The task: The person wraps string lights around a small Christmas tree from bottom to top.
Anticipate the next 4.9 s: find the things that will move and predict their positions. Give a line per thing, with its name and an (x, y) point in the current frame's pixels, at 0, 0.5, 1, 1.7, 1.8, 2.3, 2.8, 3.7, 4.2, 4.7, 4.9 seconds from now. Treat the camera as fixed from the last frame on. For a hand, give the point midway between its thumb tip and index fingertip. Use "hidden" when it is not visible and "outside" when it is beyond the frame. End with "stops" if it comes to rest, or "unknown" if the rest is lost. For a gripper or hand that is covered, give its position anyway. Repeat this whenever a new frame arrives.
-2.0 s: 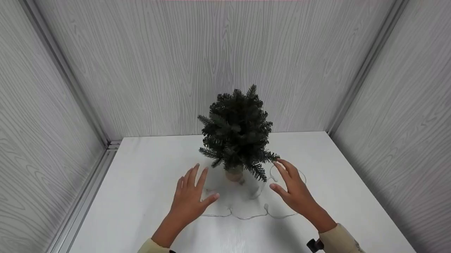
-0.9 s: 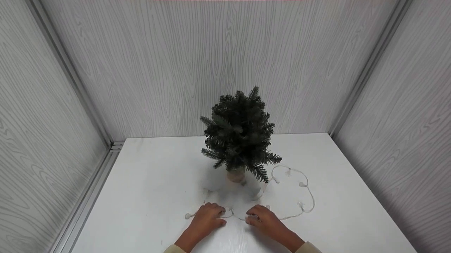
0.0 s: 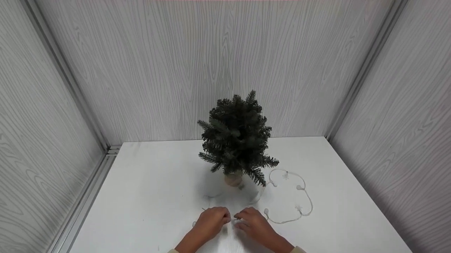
white string lights: (285, 221) (286, 221) (298, 216) (269, 211) (268, 210) (267, 205) (274, 186) (282, 180) (283, 179) (287, 178) (288, 177)
left hand: (226, 217) (228, 214) (222, 212) (212, 200) (209, 194) (202, 168) (206, 159) (217, 162) stops
right hand: (232, 218) (238, 211) (248, 198) (258, 185) (258, 184) (257, 181) (266, 173) (281, 169) (283, 174) (288, 170) (290, 166)

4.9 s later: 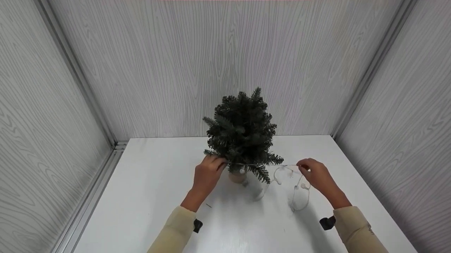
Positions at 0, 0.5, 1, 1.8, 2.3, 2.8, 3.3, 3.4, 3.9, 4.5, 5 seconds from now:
white string lights: (292, 172) (300, 174) (299, 173) (301, 173) (303, 176) (303, 180) (298, 175) (299, 176) (311, 164) (307, 158) (313, 155)
left hand: (224, 159) (223, 159) (254, 161) (291, 154) (292, 151) (292, 150) (293, 149) (293, 148) (291, 142) (288, 137) (288, 141)
right hand: (295, 163) (299, 158) (296, 155) (295, 155) (299, 159) (301, 167) (294, 170) (295, 170) (319, 172) (330, 179) (335, 159)

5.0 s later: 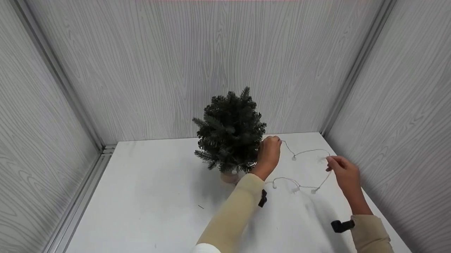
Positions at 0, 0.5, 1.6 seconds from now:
white string lights: (303, 153) (301, 158) (294, 155)
left hand: (278, 139) (285, 132) (295, 122)
right hand: (324, 155) (308, 134) (293, 125)

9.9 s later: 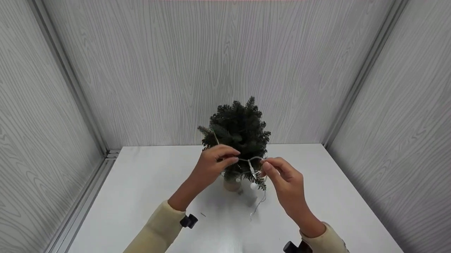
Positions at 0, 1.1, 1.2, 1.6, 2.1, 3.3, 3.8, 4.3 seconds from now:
white string lights: (249, 161) (267, 153) (271, 153) (275, 155) (272, 154) (276, 147) (275, 149) (272, 150)
left hand: (236, 154) (250, 147) (252, 149) (253, 150) (250, 147) (255, 147) (261, 140) (281, 115)
right hand: (260, 162) (282, 155) (286, 155) (296, 158) (305, 162) (321, 137) (305, 122) (291, 117)

